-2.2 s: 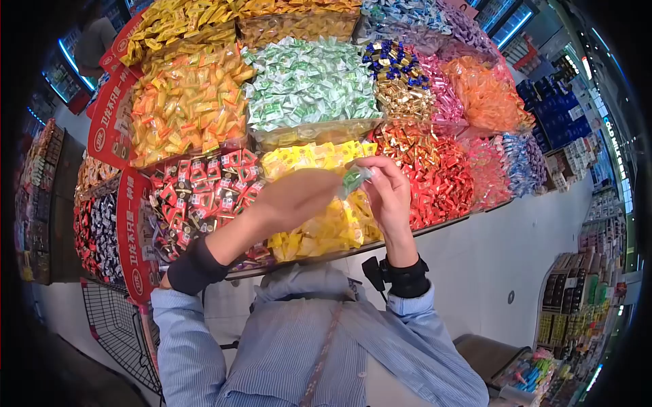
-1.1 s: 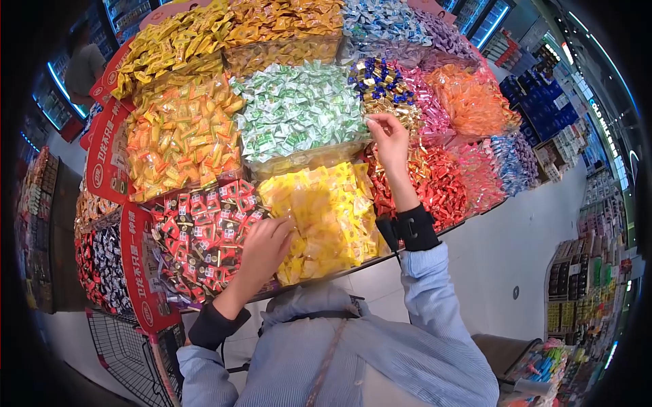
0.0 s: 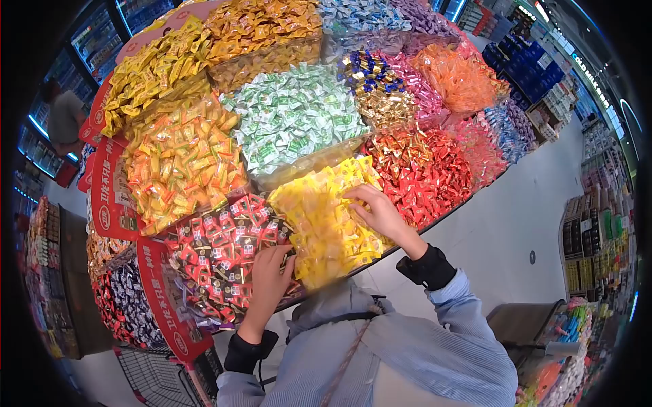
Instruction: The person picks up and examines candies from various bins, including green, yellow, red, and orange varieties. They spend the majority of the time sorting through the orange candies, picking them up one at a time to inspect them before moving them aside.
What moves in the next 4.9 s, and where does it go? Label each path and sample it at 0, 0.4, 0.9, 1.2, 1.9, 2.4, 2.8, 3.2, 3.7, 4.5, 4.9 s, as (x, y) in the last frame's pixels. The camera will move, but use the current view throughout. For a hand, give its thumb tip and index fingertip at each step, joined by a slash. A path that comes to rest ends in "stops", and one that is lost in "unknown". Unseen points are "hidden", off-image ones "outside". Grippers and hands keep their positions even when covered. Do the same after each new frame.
red wrapped candy: hidden hidden hidden hidden hidden (411, 139) (435, 152) hidden hidden hidden hidden
left hand: (293, 259)/(288, 249) (304, 258)/(301, 249) (315, 258)/(313, 247) (325, 253)/(323, 241) (324, 246)/(322, 237) (325, 246)/(325, 234) (343, 235)/(344, 225) (381, 169)/(382, 161) (381, 168)/(381, 164) (379, 155)/(377, 154) (392, 158)/(395, 153)
right hand: (356, 203)/(351, 197) (331, 224)/(326, 220) (337, 223)/(333, 217) (368, 190)/(365, 186) (370, 150)/(368, 151) (424, 141)/(424, 147) (446, 152)/(445, 155) (433, 149)/(434, 150) (446, 148)/(443, 149) (437, 171)/(437, 166) (449, 176)/(449, 171)

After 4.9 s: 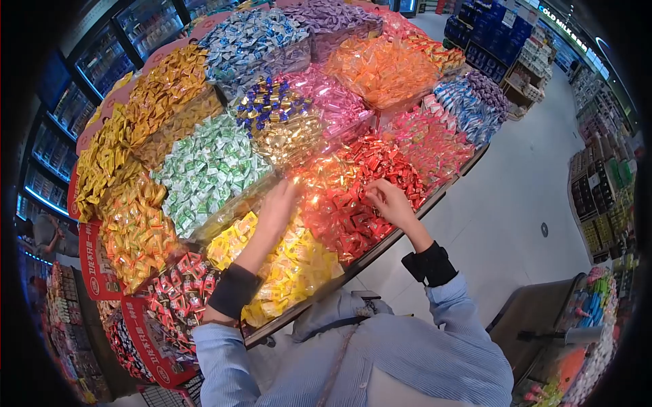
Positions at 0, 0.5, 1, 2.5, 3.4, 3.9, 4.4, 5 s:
left hand: (292, 194)/(292, 189) (303, 221)/(301, 209) (298, 239)/(291, 220) (446, 261)/(447, 247) (490, 180)/(491, 165) (474, 154)/(473, 143) (463, 134)/(457, 127) (459, 88)/(457, 80)
right hand: (369, 195)/(369, 189) (379, 221)/(378, 213) (386, 250)/(385, 242) (494, 266)/(491, 263) (506, 196)/(503, 198) (485, 158)/(482, 162) (475, 133)/(474, 137) (481, 115)/(479, 118)

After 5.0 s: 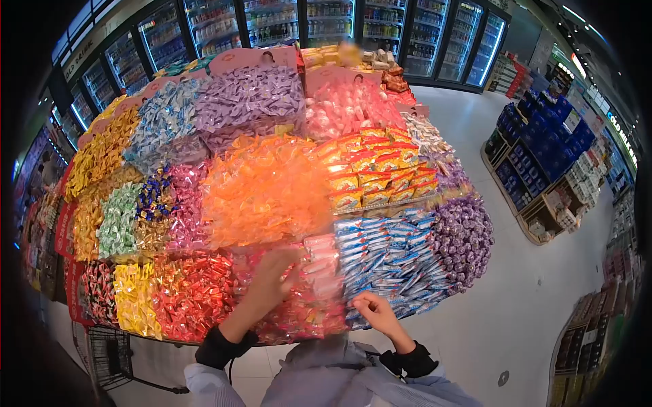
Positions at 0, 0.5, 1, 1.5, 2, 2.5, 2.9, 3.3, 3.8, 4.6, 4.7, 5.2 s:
orange slice candy packet: hidden hidden hidden hidden hidden hidden hidden hidden (244, 126) (278, 169) (277, 172) (281, 197)
left hand: (297, 267)/(299, 255) (283, 150)/(281, 141) (288, 160)/(279, 155) (289, 163)/(288, 159) (281, 168)/(279, 167) (280, 170)/(276, 170) (273, 154)/(274, 149) (234, 135)/(237, 131) (234, 128)/(235, 123) (253, 182)/(258, 174) (254, 185)/(258, 177) (256, 207)/(252, 205)
right hand: (354, 304)/(351, 305) (348, 292)/(345, 293) (353, 266)/(350, 268) (345, 224)/(344, 226) (320, 162)/(317, 157) (312, 139)/(313, 138) (309, 149)/(308, 146) (308, 160)/(307, 160) (307, 126)/(309, 131) (297, 173)/(293, 161) (299, 174)/(294, 166) (303, 190)/(290, 177)

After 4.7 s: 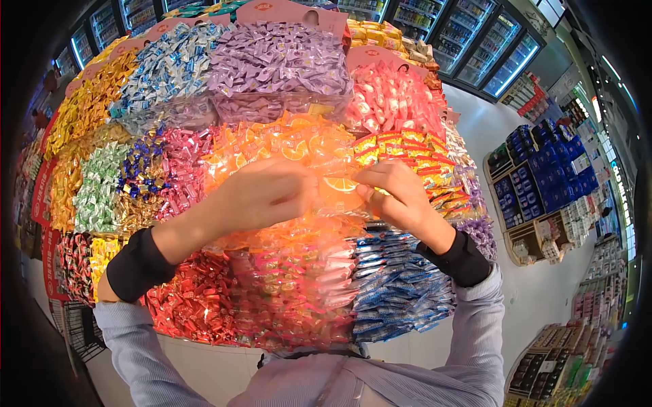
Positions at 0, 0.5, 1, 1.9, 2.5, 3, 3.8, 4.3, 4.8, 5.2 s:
orange slice candy packet: (337, 189) (339, 226) (352, 183) (310, 130) hidden hidden hidden hidden hidden hidden
orange slice candy packet: hidden hidden hidden hidden (293, 137) (309, 119) (320, 141) hidden hidden hidden
left hand: (300, 201)/(308, 192) (302, 235)/(298, 233) (278, 155)/(282, 145) (276, 167)/(276, 161) (279, 140)/(280, 137) (311, 102)/(305, 95) (312, 163)/(313, 158) (283, 109)/(273, 114) (301, 102)/(300, 103) (312, 92)/(308, 93)
right hand: (363, 195)/(365, 189) (365, 219)/(353, 199) (364, 178)/(365, 163) (320, 134)/(319, 122) (303, 152)/(300, 139) (311, 119)/(311, 102) (331, 150)/(328, 132) (332, 141)/(323, 139) (363, 116)/(357, 113) (362, 111)/(355, 108)

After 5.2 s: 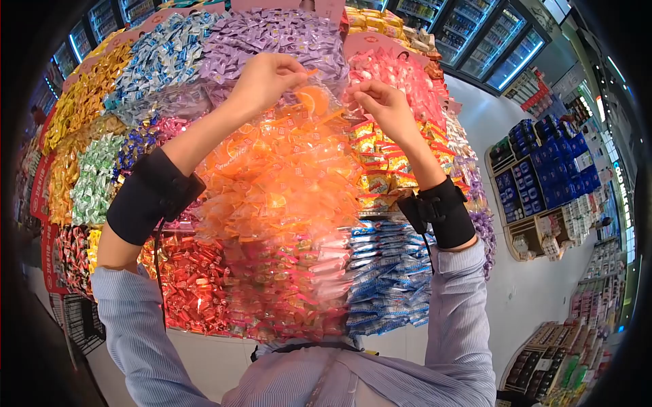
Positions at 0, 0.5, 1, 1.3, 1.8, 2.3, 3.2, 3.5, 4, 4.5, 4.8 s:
orange slice candy packet: (315, 101) (331, 83) (343, 92) (342, 97) (319, 102) (308, 112) hidden hidden hidden hidden hidden
left hand: (302, 76)/(299, 78) (327, 61)/(325, 59) (300, 98)/(301, 94) (300, 109)/(301, 103) (283, 123)/(296, 119) (288, 123)/(295, 118) (221, 115)/(226, 111) (222, 135)/(222, 130) (235, 152)/(225, 143) (237, 161)/(232, 155) (227, 156)/(222, 152)
right hand: (355, 96)/(348, 93) (340, 87)/(345, 82) (356, 86)/(356, 85) (349, 92)/(353, 85) (326, 98)/(327, 96) (305, 123)/(302, 118) (392, 180)/(386, 173) (392, 206)/(386, 199) (385, 218)/(379, 213) (381, 225)/(374, 220) (386, 228)/(380, 222)

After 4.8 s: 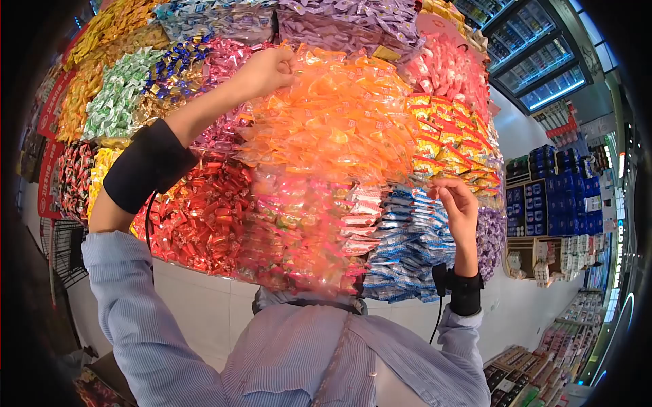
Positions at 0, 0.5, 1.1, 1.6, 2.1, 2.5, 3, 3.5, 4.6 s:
left hand: (294, 82)/(289, 76) (294, 97)/(292, 83) (298, 84)/(288, 77) (331, 71)/(331, 68) (328, 87)/(322, 78) (328, 87)/(323, 78) (284, 38)/(283, 37) (322, 50)/(329, 44) (350, 53)/(349, 54)
right hand: (441, 189)/(435, 183) (430, 186)/(423, 181) (430, 190)/(423, 185) (435, 191)/(428, 186) (429, 190)/(422, 185) (423, 195)/(416, 189) (422, 205)/(415, 201) (418, 199)/(410, 195) (400, 63)/(395, 49)

